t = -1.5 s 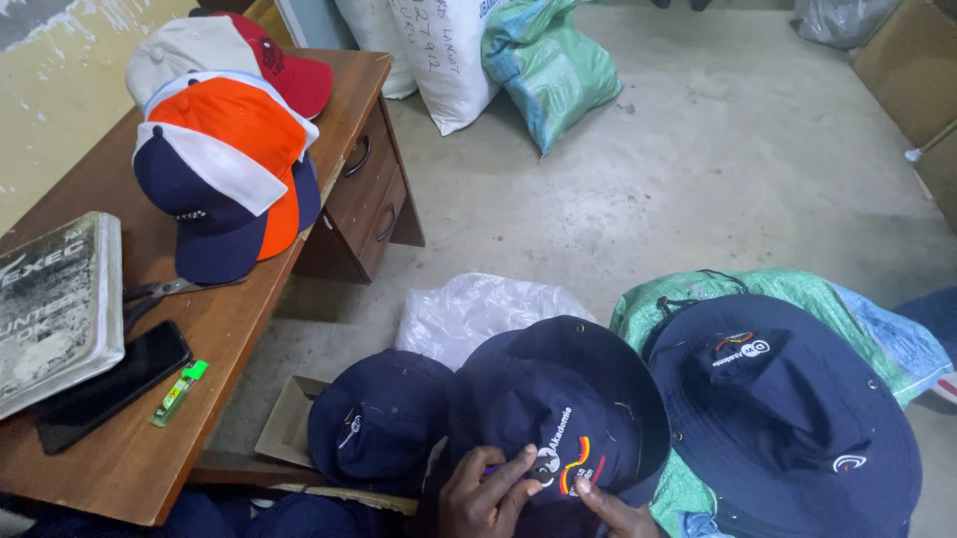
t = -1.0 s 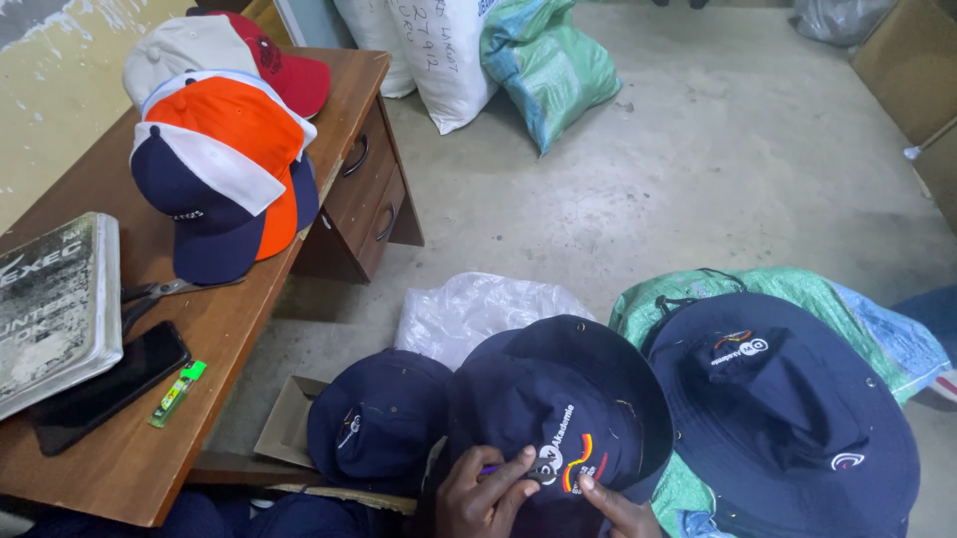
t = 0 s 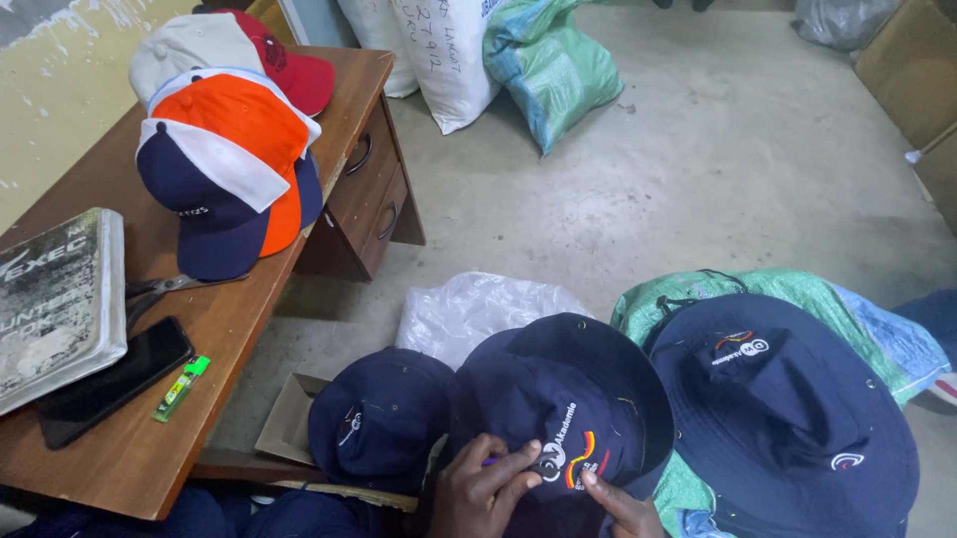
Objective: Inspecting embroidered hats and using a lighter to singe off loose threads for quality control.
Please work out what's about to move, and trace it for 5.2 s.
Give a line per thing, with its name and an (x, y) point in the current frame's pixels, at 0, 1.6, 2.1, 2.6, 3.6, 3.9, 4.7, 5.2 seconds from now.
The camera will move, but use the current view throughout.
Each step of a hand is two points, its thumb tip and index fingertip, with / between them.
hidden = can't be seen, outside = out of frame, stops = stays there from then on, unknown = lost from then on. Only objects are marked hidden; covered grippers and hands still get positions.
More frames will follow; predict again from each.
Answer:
purple thread snips: (511, 465) (509, 466) (516, 459) (523, 452) (531, 466) (532, 469) (535, 466) (549, 465)
left hand: (536, 473)/(535, 446) (541, 459)/(536, 442) (527, 482)/(540, 466) (545, 462)/(518, 402) (548, 470)/(548, 439) (548, 475)/(552, 441) (547, 467)/(544, 435) (558, 470)/(549, 438)
right hand: (609, 506)/(585, 475) (585, 478)/(568, 459) unknown

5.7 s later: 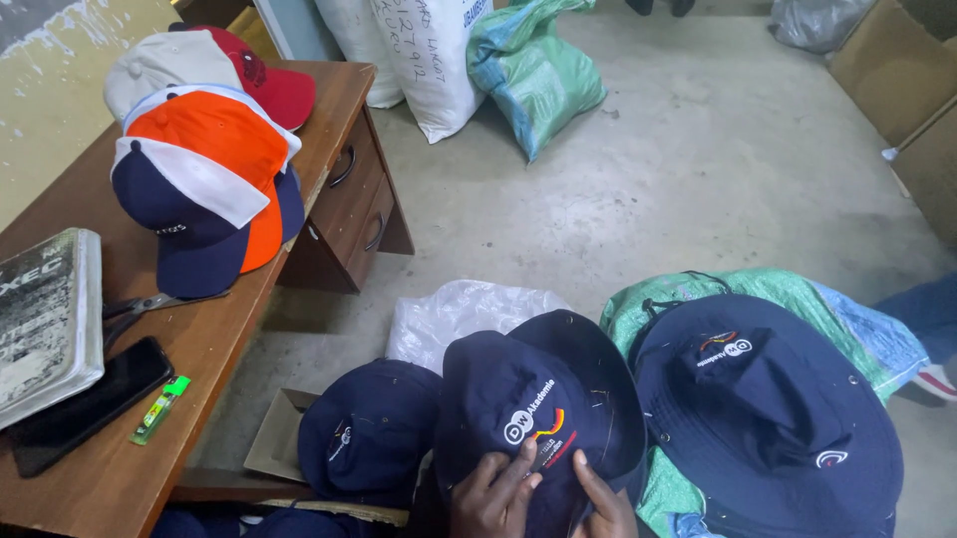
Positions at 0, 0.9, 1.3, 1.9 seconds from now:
purple thread snips: (526, 471) (505, 467) (495, 465) (533, 482)
left hand: (537, 470)/(530, 443) (550, 484)/(563, 475) (510, 463)/(526, 436) (557, 482)/(543, 435)
right hand: (566, 492)/(580, 456) (590, 469)/(597, 456) (600, 476)/(590, 467) (610, 463)/(621, 465)

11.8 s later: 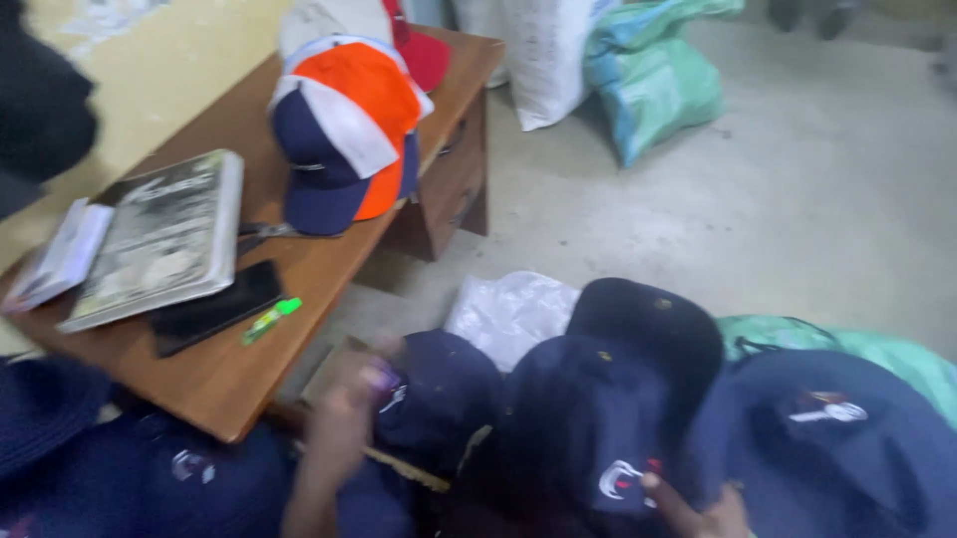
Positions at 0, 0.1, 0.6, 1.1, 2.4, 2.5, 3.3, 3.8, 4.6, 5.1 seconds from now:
navy embroidered bucket hat: (610, 411) (616, 400) (626, 411) (633, 413) (636, 420) (636, 419) (635, 421) (636, 422) (627, 420) (473, 375)
purple thread snips: (386, 380) (493, 456) (584, 467) (595, 468) (602, 473) (603, 473) (607, 471) (609, 473) (556, 418) (419, 370)
left hand: (369, 372)/(386, 364) (514, 474)/(526, 424) (583, 470)/(609, 446) (589, 471)/(624, 448) (599, 480)/(630, 458) (604, 478)/(633, 456) (596, 462)/(633, 459) (608, 475)/(639, 462) (601, 455)/(573, 383) (421, 360)/(429, 339)
right hand: (641, 484)/(710, 466) (636, 469)/(641, 472) (647, 470)/(641, 435) (644, 466)/(644, 426) (645, 475)/(648, 439) (646, 474)/(649, 436) (648, 480)/(647, 443) (655, 483)/(650, 441) (663, 468)/(632, 445) (734, 461)/(700, 437)

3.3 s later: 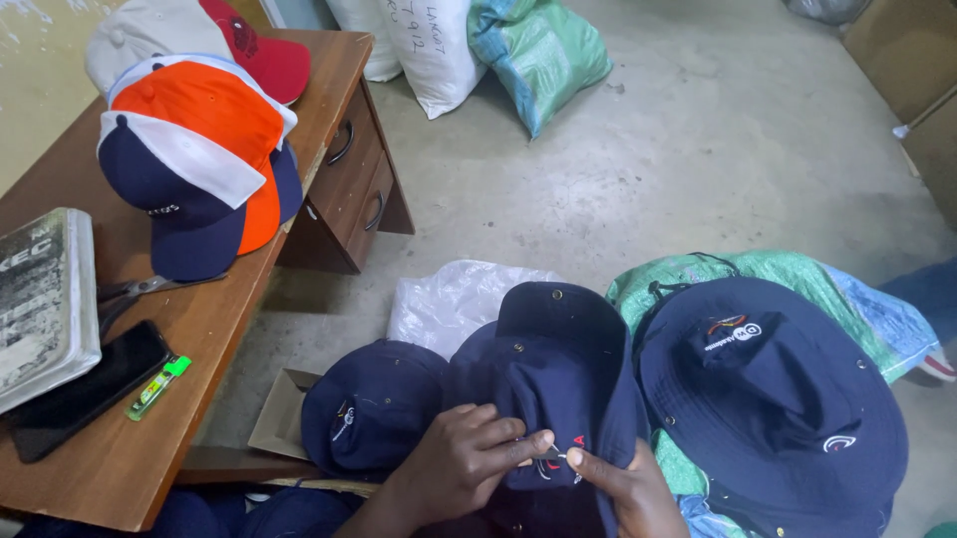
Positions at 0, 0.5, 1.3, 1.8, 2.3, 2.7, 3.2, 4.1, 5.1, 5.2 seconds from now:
navy embroidered bucket hat: (547, 398) (548, 398) (545, 396) (390, 389) (374, 409) stops
purple thread snips: (526, 454) (530, 455) (479, 411) (330, 399) (382, 380) (503, 399) (493, 431) (529, 449) (522, 482) (508, 471)
left hand: (516, 448)/(548, 436) (531, 457)/(553, 438) (525, 438)/(492, 371) (330, 387)/(334, 364) (383, 384)/(384, 386) (519, 390)/(531, 387) (505, 422)/(517, 421) (545, 439)/(553, 442) (540, 480)/(527, 493) (527, 472)/(526, 481)
right hand: (569, 451)/(568, 413) (573, 453)/(568, 411) (585, 434)/(556, 418) (651, 408)/(622, 391) (585, 435)/(610, 397) (583, 483)/(588, 517) (576, 494)/(575, 475) (562, 488)/(559, 480) (552, 490)/(569, 491) (561, 489)/(564, 495)

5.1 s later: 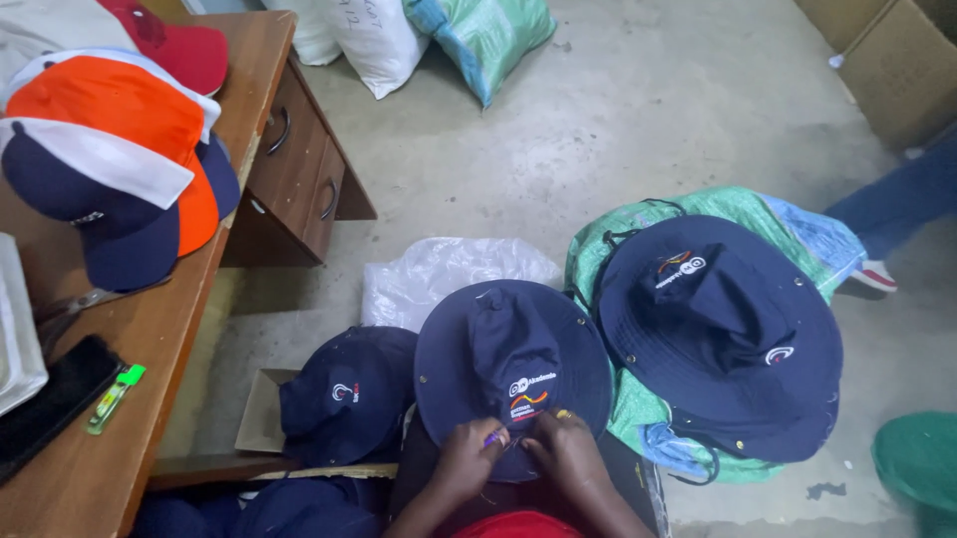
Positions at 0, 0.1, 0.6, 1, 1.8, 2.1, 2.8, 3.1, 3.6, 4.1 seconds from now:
navy embroidered bucket hat: (513, 378) (514, 377) (512, 378) (512, 379) (514, 378) (514, 377) (515, 379) (515, 378) (512, 374) (505, 334)
purple thread snips: (493, 438) (479, 430) (518, 443) (509, 435) hidden hidden hidden (484, 425) (511, 456) (485, 421)
left hand: (510, 434)/(500, 448) (496, 428)/(497, 437) (513, 451)/(507, 452) (530, 450)/(523, 450) (503, 426)/(514, 401) (506, 424)/(518, 399) (511, 425)/(522, 401) (506, 430)/(501, 396) (528, 458)/(527, 423) (506, 412)/(485, 434)
right hand: (524, 442)/(541, 440) (533, 439)/(536, 445) (538, 437)/(540, 444) (520, 452)/(513, 416) (558, 408)/(555, 428) (559, 416)/(555, 435) (563, 427)/(556, 441) (606, 421)/(593, 442) (578, 491)/(551, 468) (532, 471)/(535, 419)

